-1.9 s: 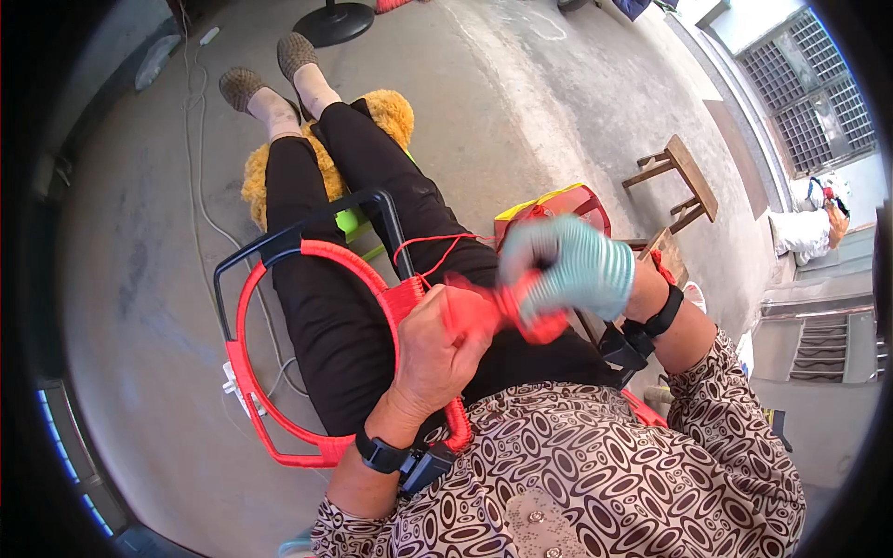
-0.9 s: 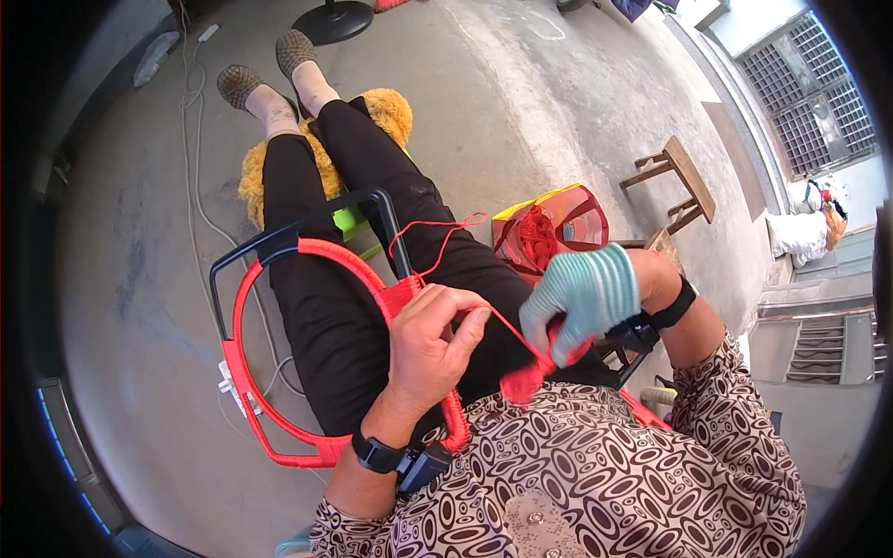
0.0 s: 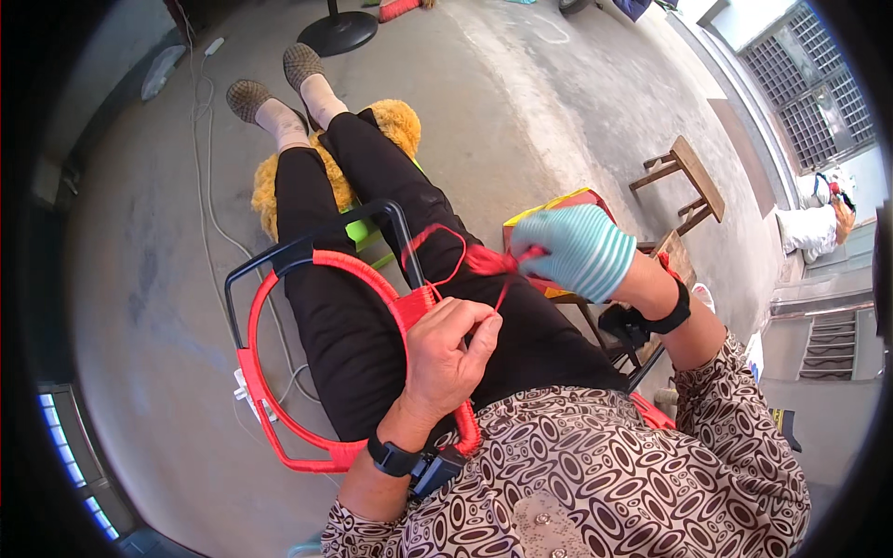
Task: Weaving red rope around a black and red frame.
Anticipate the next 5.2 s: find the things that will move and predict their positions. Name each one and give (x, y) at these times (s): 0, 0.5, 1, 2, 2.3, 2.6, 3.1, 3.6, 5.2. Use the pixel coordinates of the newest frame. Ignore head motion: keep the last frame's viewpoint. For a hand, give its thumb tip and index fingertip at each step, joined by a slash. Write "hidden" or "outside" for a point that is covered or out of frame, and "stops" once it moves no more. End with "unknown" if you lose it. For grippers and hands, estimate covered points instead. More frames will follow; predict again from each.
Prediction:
bundle of red rope: (508, 262) (529, 355) (512, 342) (511, 284) (560, 264) (615, 250) (485, 298) (474, 301) (382, 278)
left hand: (494, 317)/(490, 317) (491, 316)/(488, 318) (473, 310)/(473, 307) (450, 306)/(458, 303) (369, 300)/(348, 283) (409, 297)/(413, 289) (421, 312)/(418, 298) (423, 314)/(416, 308) (405, 299)/(395, 272)
right hand: (532, 287)/(530, 273) (544, 336)/(534, 324) (518, 344)/(515, 328) (510, 278)/(494, 256) (574, 250)/(542, 248) (629, 224)/(604, 229) (453, 289)/(442, 291) (445, 297)/(460, 312) (405, 295)/(410, 256)

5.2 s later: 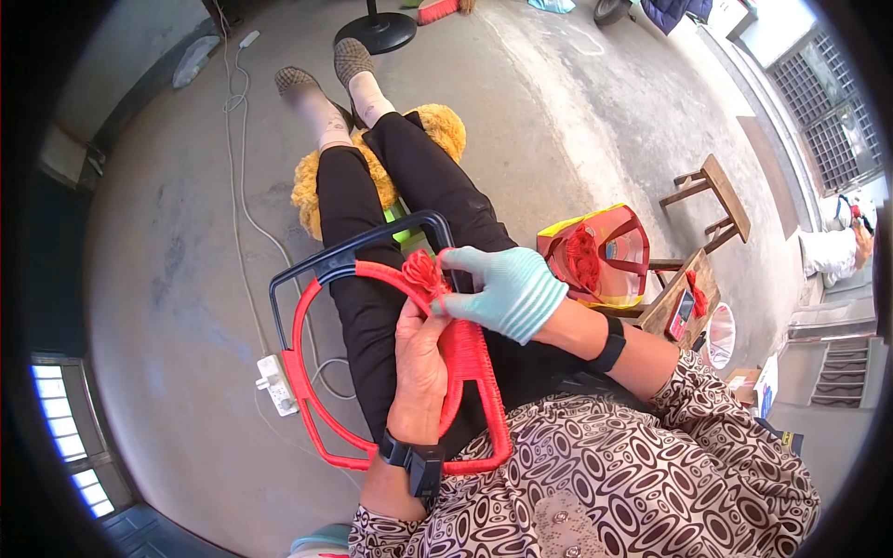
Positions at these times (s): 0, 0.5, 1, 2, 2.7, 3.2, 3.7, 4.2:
bundle of red rope: (428, 279) (546, 285) (534, 285) (544, 225) (424, 285) (658, 271) (518, 294) (550, 302)
left hand: (449, 301)/(440, 275) (466, 305)/(463, 300) (458, 307)/(452, 297) (459, 302)/(454, 293) (451, 299)/(453, 284) (457, 301)/(453, 286) (461, 303)/(460, 299) (448, 296)/(450, 289)
right hand: (451, 297)/(457, 260) (575, 295)/(574, 278) (520, 278)/(505, 276) (536, 222)/(542, 201) (478, 279)/(478, 266) (658, 221)/(624, 249) (486, 303)/(493, 315) (535, 300)/(527, 305)

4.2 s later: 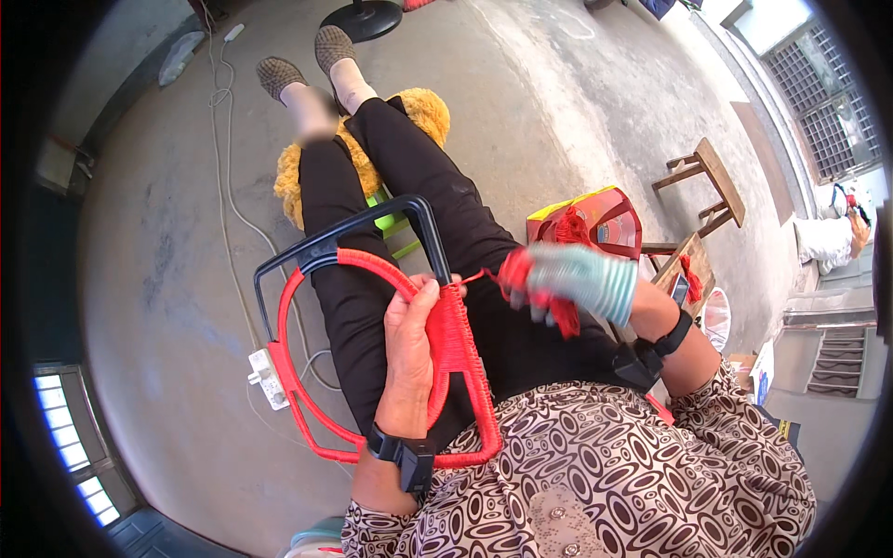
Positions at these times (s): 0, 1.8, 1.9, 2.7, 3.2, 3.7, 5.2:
bundle of red rope: (539, 289) (620, 247) (617, 246) (450, 273) (425, 255) (423, 259) (584, 230)
right hand: (523, 287)/(515, 292) (620, 226)/(603, 238) (614, 227)/(600, 239) (457, 252)/(437, 241) (469, 277)/(466, 277) (476, 251)/(470, 252) (589, 184)/(576, 196)

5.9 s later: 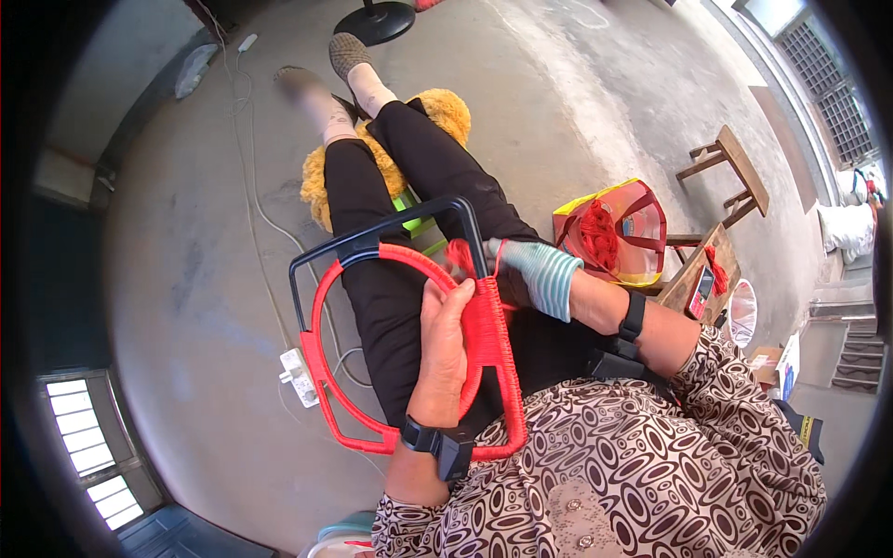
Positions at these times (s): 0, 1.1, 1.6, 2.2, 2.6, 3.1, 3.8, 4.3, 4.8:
bundle of red rope: (465, 258) (648, 201) (534, 278) (570, 257) (530, 294) (588, 212) (477, 231) (485, 229) (471, 236)
left hand: (467, 282)/(458, 264) (482, 289)/(479, 284) (475, 286)/(475, 279) (476, 282)/(478, 280) (481, 292)/(478, 297) (487, 280)/(494, 287) (475, 280)/(463, 257) (478, 278)/(473, 264) (458, 265)/(468, 256)
right hand: (480, 256)/(461, 263) (664, 186)/(655, 182) (509, 245)/(506, 270) (537, 219)/(546, 242) (491, 286)/(511, 307) (579, 223)/(587, 199) (477, 225)/(460, 197) (470, 209)/(473, 200) (483, 283)/(478, 270)

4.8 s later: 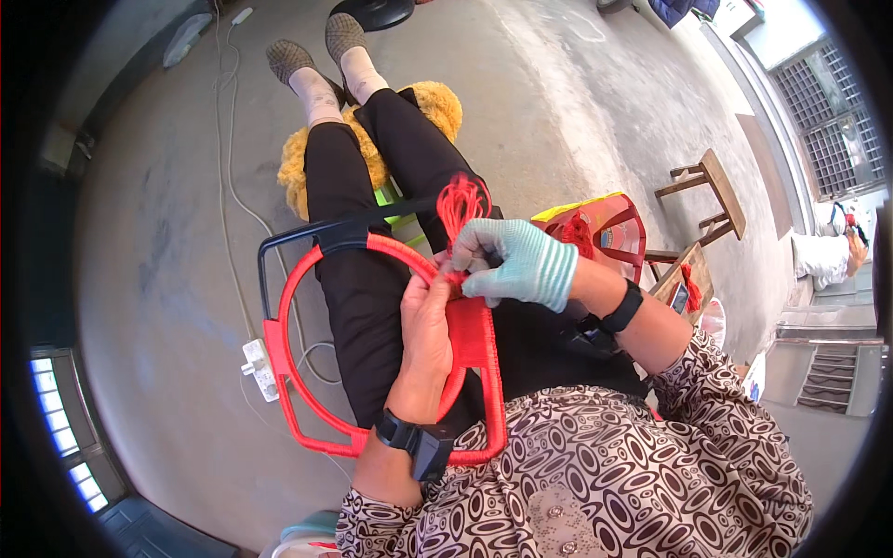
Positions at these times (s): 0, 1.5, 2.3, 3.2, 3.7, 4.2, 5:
bundle of red rope: (459, 234) (497, 248) (533, 273) (516, 327) (447, 246) (447, 261) (637, 268)
left hand: (442, 263)/(453, 254) (464, 281)/(459, 271) (469, 284)/(465, 278) (442, 276)/(441, 264) (451, 279)/(447, 259) (455, 281)/(439, 245) (468, 279)/(465, 263)
right hand: (470, 283)/(465, 270) (521, 253)/(510, 225) (490, 285)/(511, 304) (499, 318)/(490, 297) (482, 251)/(482, 228) (461, 272)/(464, 244) (634, 224)/(618, 247)

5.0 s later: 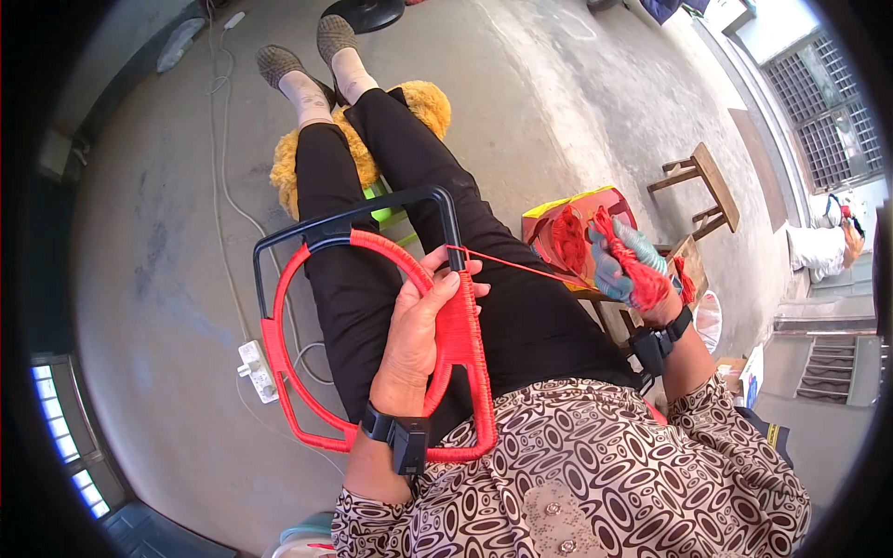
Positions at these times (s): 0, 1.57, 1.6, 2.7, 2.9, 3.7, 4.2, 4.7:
bundle of red rope: (627, 259) (440, 240) (439, 240) (505, 223) (624, 243) (568, 249) (525, 300) (443, 259)
left hand: (455, 274)/(453, 258) (451, 272)/(449, 251) (452, 273)/(449, 251) (452, 274)/(454, 264) (450, 274)/(448, 262) (445, 265)/(447, 269) (432, 266)/(433, 252) (440, 266)/(439, 250)
right hand: (622, 216)/(607, 239) (472, 255)/(473, 249) (472, 262)/(472, 254) (533, 212)/(516, 201) (638, 193)/(602, 209) (568, 214)/(562, 235) (517, 292)/(506, 287) (447, 249)/(456, 196)

